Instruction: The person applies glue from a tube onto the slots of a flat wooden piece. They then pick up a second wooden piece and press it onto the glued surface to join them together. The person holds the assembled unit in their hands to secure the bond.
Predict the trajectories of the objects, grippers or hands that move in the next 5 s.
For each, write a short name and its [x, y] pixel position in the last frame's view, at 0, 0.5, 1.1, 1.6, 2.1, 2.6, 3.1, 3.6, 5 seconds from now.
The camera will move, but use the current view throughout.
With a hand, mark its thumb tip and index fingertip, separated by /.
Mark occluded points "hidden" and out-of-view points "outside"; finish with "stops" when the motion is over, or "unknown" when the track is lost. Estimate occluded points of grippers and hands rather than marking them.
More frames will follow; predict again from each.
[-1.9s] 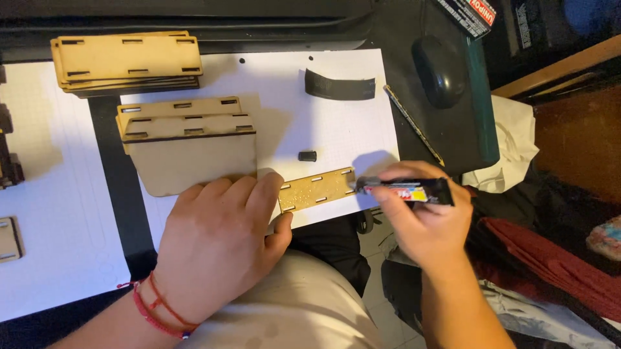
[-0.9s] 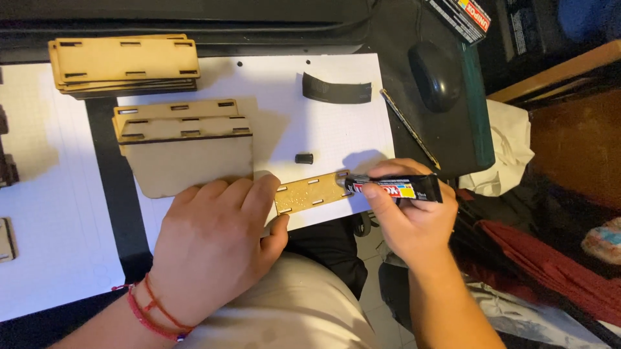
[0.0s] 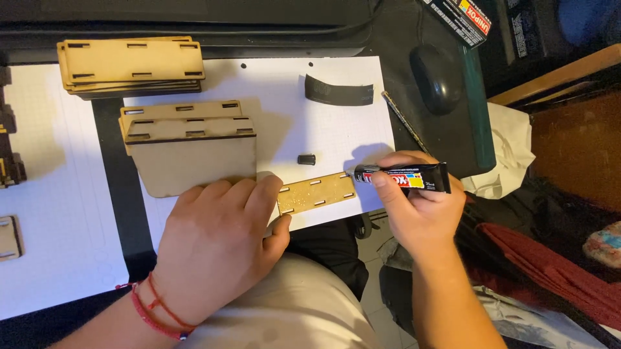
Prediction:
black glue tube: [404, 177] [408, 177] [398, 179] [393, 184] [357, 189] [335, 196] [327, 200] [327, 198] [387, 187]
flat slotted wooden strip: [316, 192] [315, 193] [315, 193] [314, 192] [296, 197] [284, 199] [280, 200] [280, 201] [310, 195]
left hand: [283, 214]/[267, 193] [282, 214]/[265, 199] [281, 214]/[267, 191] [280, 216]/[265, 198] [281, 218]/[261, 205] [281, 219]/[262, 200] [280, 219]/[259, 208] [278, 218]/[260, 208] [280, 219]/[262, 197]
right hand: [376, 172]/[384, 166] [381, 171]/[388, 168] [368, 176]/[377, 165] [364, 182]/[369, 176] [330, 189]/[335, 178] [301, 199]/[309, 187] [293, 203]/[301, 193] [294, 203]/[301, 190] [362, 185]/[368, 177]

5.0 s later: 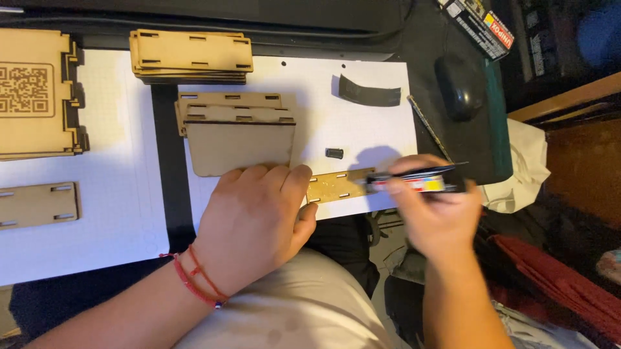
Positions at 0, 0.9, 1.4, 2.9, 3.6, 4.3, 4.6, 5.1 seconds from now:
black glue tube: [414, 181] [487, 192] [563, 159] [480, 228] [436, 190] [389, 150] [385, 149] [386, 131]
flat slotted wooden strip: [341, 185] [347, 185] [347, 195] [352, 221] [342, 231] [189, 184] [214, 181] [240, 187]
left hand: [311, 206]/[297, 184] [305, 207]/[301, 187] [306, 216]/[310, 188] [297, 251]/[298, 208] [276, 268]/[281, 218] [126, 234]/[103, 188] [145, 234]/[129, 179] [174, 238]/[173, 193]
right hand: [390, 179]/[396, 171] [495, 199]/[474, 176] [618, 176]/[590, 142] [513, 255]/[479, 221] [443, 210]/[444, 186] [376, 205]/[373, 164] [404, 182]/[386, 171] [420, 175]/[412, 173]

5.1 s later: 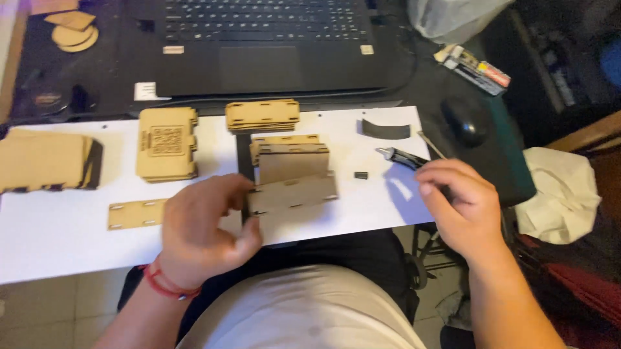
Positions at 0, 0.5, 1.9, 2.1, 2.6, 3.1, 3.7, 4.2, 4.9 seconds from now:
flat slotted wooden strip: [293, 193] [324, 236] [407, 199] [415, 197] [405, 200] [361, 190] [313, 193] stops
wooden holder with upright panels: [294, 164] [294, 164] [294, 164] [290, 170] [303, 175] [318, 195] [288, 196] stops
left hand: [252, 225]/[252, 197] [277, 239]/[279, 219] [259, 184]/[249, 174] [259, 178]/[251, 177] [272, 190]/[263, 185] [284, 208]/[275, 212] [283, 210]/[275, 214] [283, 209]/[276, 211] [283, 208]/[278, 209]
right hand: [423, 181]/[418, 181] [373, 200]/[352, 211] [419, 211]/[398, 200] [428, 214]/[409, 201] [414, 220]/[403, 181] [366, 208]/[365, 171] [314, 211]/[308, 179] [311, 211]/[305, 179] [318, 208]/[316, 177]

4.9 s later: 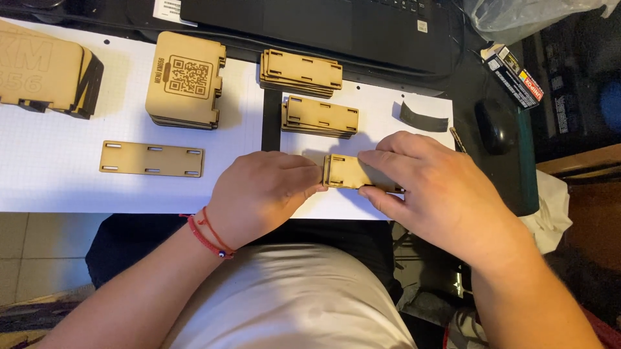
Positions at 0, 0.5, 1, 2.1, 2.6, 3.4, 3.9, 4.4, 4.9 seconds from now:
flat slotted wooden strip: [364, 174] [359, 176] [358, 174] [379, 167] [373, 161] [397, 199] [421, 239] [418, 252] [417, 244]
wooden holder with upright panels: [326, 173] [325, 174] [324, 175] [376, 179] [371, 173] [412, 247] [414, 294] [411, 304] [408, 294]
left hand: [321, 185]/[313, 185] [321, 186]/[316, 180] [321, 184]/[312, 185] [352, 183]/[365, 167] [348, 169]/[357, 155] [399, 328]/[385, 178] outside/[394, 236] outside/[391, 248] [384, 347]/[388, 238]
right hand: [365, 193]/[365, 158] [361, 195]/[361, 159] [361, 195]/[360, 159] [399, 205]/[423, 168] [375, 204]/[409, 160] [451, 308]/[450, 194] outside/[456, 243] outside/[450, 258] outside/[557, 239]

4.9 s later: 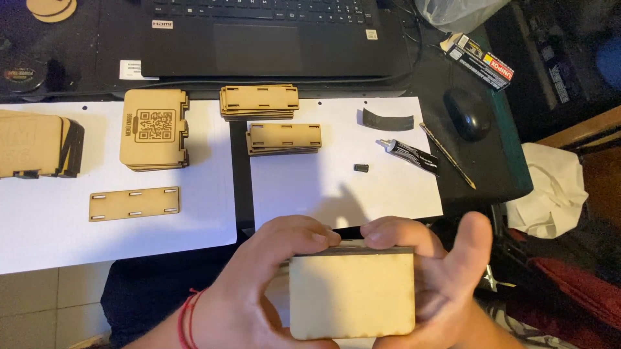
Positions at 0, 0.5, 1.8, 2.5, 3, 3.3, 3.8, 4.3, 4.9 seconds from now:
flat slotted wooden strip: [351, 245] [353, 261] hidden hidden hidden hidden hidden hidden hidden
wooden holder with upright panels: [352, 294] [353, 311] [319, 177] [323, 171] [319, 176] [320, 183] [321, 186] [322, 181] [319, 185]
left hand: [331, 348]/[320, 243] outside/[317, 267] [318, 211]/[300, 122] [314, 204]/[291, 127] [314, 210]/[302, 147] [315, 219]/[303, 149] [317, 221]/[303, 151] [318, 217]/[312, 139] [315, 220]/[308, 155]
right hand: outside/[476, 221] outside/[494, 266] [335, 213]/[366, 130] [341, 200]/[342, 140] [338, 208]/[339, 144] [339, 215]/[339, 148] [340, 218]/[341, 152] [341, 212]/[339, 148] [337, 216]/[336, 152]

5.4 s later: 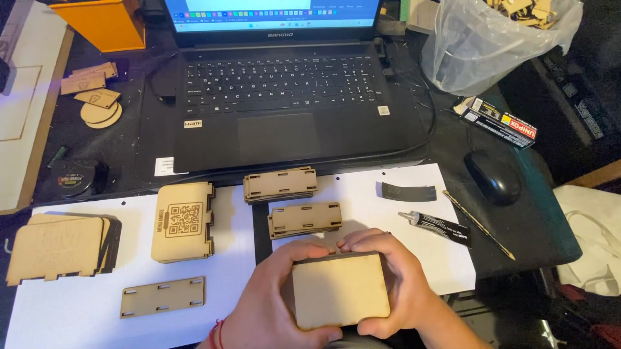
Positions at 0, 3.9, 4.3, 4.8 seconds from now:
wooden holder with upright panels: [341, 290] [350, 257] [320, 287] [335, 283]
left hand: [339, 331]/[327, 252] [288, 343]/[324, 249] [310, 337]/[306, 252] [331, 328]/[320, 247]
right hand: [362, 328]/[355, 250] [391, 243]/[374, 227] [341, 325]/[341, 247] [354, 321]/[350, 246]

